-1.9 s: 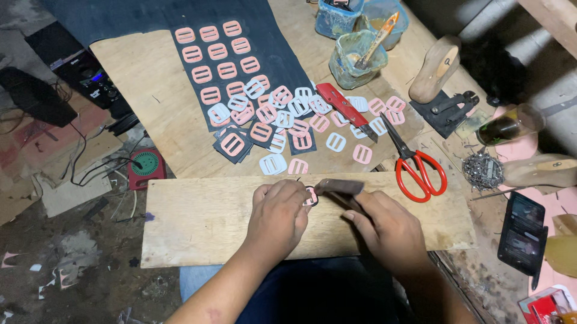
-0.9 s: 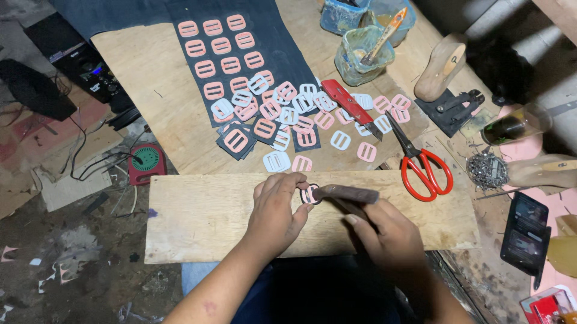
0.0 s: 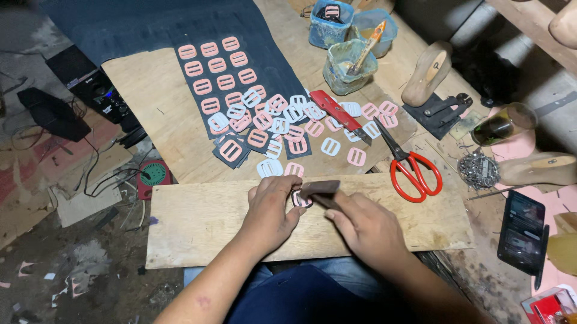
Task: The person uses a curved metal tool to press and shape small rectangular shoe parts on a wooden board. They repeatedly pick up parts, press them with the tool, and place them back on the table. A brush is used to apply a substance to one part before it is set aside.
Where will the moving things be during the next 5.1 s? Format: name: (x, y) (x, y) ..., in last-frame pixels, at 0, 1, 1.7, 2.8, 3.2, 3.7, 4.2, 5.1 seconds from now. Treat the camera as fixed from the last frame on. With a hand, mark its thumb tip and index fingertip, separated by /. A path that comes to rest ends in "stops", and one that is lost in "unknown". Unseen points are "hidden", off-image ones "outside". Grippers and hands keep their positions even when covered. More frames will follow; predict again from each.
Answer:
curved-head hammer with wooden handle: (335, 206) (360, 198) (359, 190) stops
pink buckle with black wrapped edge: (302, 199) (310, 198) (318, 203) (302, 179) (303, 178) (302, 173) stops
orange-handled glue brush: (368, 48) (368, 48) (368, 48) (369, 44) (367, 41) (388, 54) (328, 139) (313, 188)
left hand: (302, 211)/(298, 183) (310, 204)/(307, 187) (309, 202)/(312, 192) (295, 183)/(299, 173) (294, 182)/(298, 172) (294, 178)/(298, 167) (293, 176)/(295, 164) (295, 176)/(295, 162)
right hand: (330, 216)/(329, 191) (345, 211)/(347, 190) (332, 204)/(329, 190) (359, 64)/(366, 57) (360, 65)/(381, 50) (385, 51)/(379, 59) (322, 154)/(322, 150) (313, 200)/(304, 178)

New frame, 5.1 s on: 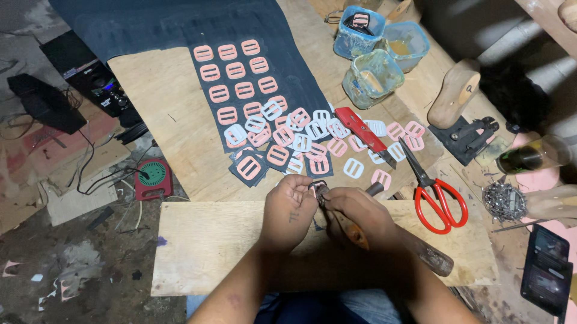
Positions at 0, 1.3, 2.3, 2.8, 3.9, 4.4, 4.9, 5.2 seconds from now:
orange-handled glue brush: (345, 222) (367, 213) (360, 188) (362, 186) (371, 203) (358, 188) (356, 193) (360, 187)
right hand: (334, 226)/(327, 202) (345, 217)/(345, 213) (342, 194)/(338, 197) (344, 190)/(338, 191) (349, 205)/(353, 197) (338, 190)/(339, 191) (339, 198)/(338, 198) (344, 189)/(341, 186)

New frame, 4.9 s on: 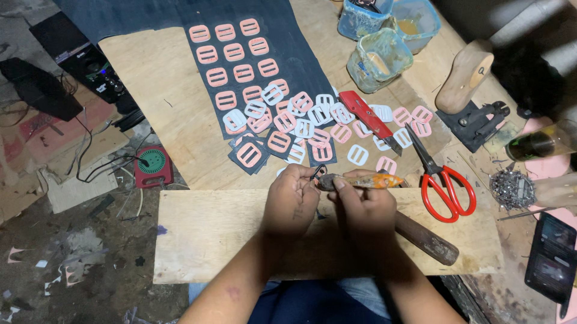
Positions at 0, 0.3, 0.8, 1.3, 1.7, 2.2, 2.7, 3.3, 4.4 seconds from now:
pink buckle with black wrapped edge: (319, 175) (322, 175) (323, 175) (321, 176) (321, 177) (321, 176) (319, 174) (310, 74) (310, 74)
orange-handled glue brush: (360, 181) (364, 175) (356, 192) (436, 103) (412, 44) (413, 65) stops
left hand: (316, 187)/(317, 174) (313, 188)/(317, 177) (317, 186)/(317, 171) (318, 187)/(317, 173) (316, 187)/(316, 173) (313, 186)/(314, 169) (308, 175)/(310, 162) (304, 171)/(307, 185) (282, 155)/(276, 141)
right hand: (342, 186)/(341, 187) (347, 177)/(344, 174) (338, 193)/(342, 184) (438, 101)/(426, 98) (424, 41)/(411, 43) (425, 59)/(447, 44) (326, 189)/(323, 165) (301, 117)/(305, 109) (331, 175)/(335, 169)

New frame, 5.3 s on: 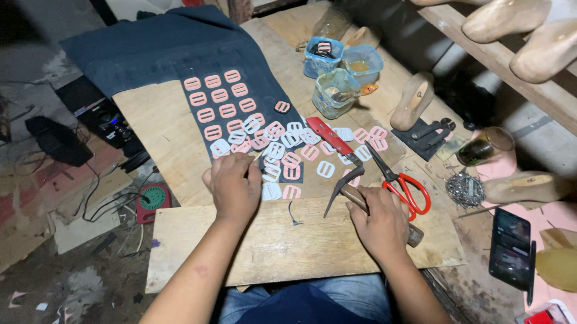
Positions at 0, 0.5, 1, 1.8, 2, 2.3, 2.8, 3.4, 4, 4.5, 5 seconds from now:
pink buckle on dark fabric square: (256, 162) (309, 219) (306, 246) (313, 223) (318, 224) (319, 231) (313, 234) (317, 229) (313, 241) (317, 231) (310, 238)
left hand: (256, 165)/(255, 162) (293, 218)/(304, 217) (298, 247)/(302, 241) (310, 223)/(300, 192) (315, 226)/(304, 191) (316, 227)/(317, 224) (315, 228)/(313, 228) (313, 232)/(314, 226) (309, 237)/(311, 234) (310, 233)/(313, 226) (310, 241)/(308, 236)
right hand: (351, 206)/(360, 190) (313, 218)/(312, 204) (310, 230)/(308, 230) (330, 241)/(329, 218) (335, 231)/(327, 220) (328, 234)/(325, 229) (323, 235)/(322, 228) (325, 229)/(322, 223) (322, 237)/(322, 231) (328, 231)/(326, 224) (320, 234)/(320, 227)

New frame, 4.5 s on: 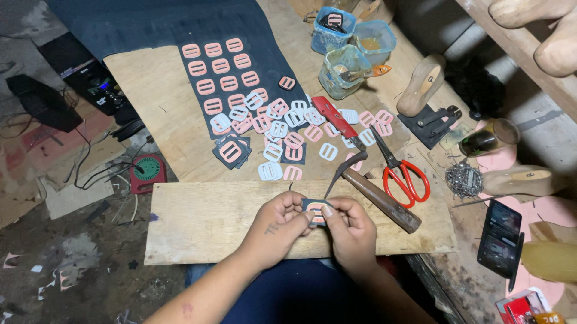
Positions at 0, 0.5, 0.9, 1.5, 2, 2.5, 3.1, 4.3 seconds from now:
pink buckle on dark fabric square: (316, 213) (309, 220) (308, 224) (290, 204) (284, 202) (285, 201) (288, 210) (309, 212)
red-handled scissors: (396, 168) (396, 168) (396, 168) (393, 168) (400, 162) (322, 229) (328, 236) (343, 242)
left hand: (309, 215)/(312, 208) (309, 224)/(307, 218) (307, 225)/(309, 223) (291, 202)/(298, 198) (291, 199)/(295, 197) (292, 198)/(298, 201) (295, 209)/(298, 216) (314, 207)/(310, 201)
right hand: (326, 214)/(324, 207) (319, 216)/(318, 210) (317, 221)/(317, 215) (394, 184)/(411, 173) (400, 183)/(408, 169) (322, 252)/(316, 233) (333, 257)/(322, 245) (345, 265)/(337, 254)

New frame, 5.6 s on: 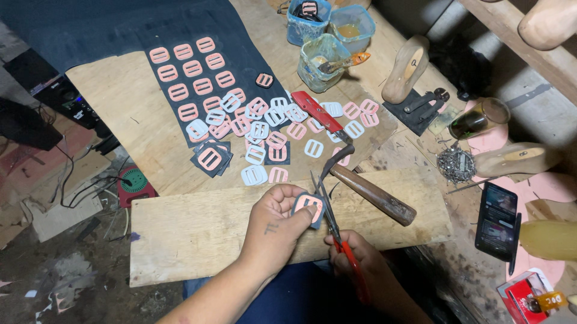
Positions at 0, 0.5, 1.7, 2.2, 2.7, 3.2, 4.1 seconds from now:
red-handled scissors: (337, 236) (342, 238) (350, 241) (345, 235) (352, 241) (351, 245) (344, 239)
left hand: (313, 207)/(308, 196) (316, 212)/(311, 199) (314, 204)/(314, 196) (319, 205)/(314, 201) (317, 215)/(315, 203) (319, 220)/(319, 207) (314, 206)/(303, 197)
right hand: (334, 255)/(327, 243) (341, 257)/(332, 245) (352, 260)/(338, 249) (342, 256)/(335, 243) (355, 267)/(352, 256) (354, 268)/(347, 257) (340, 255)/(331, 245)

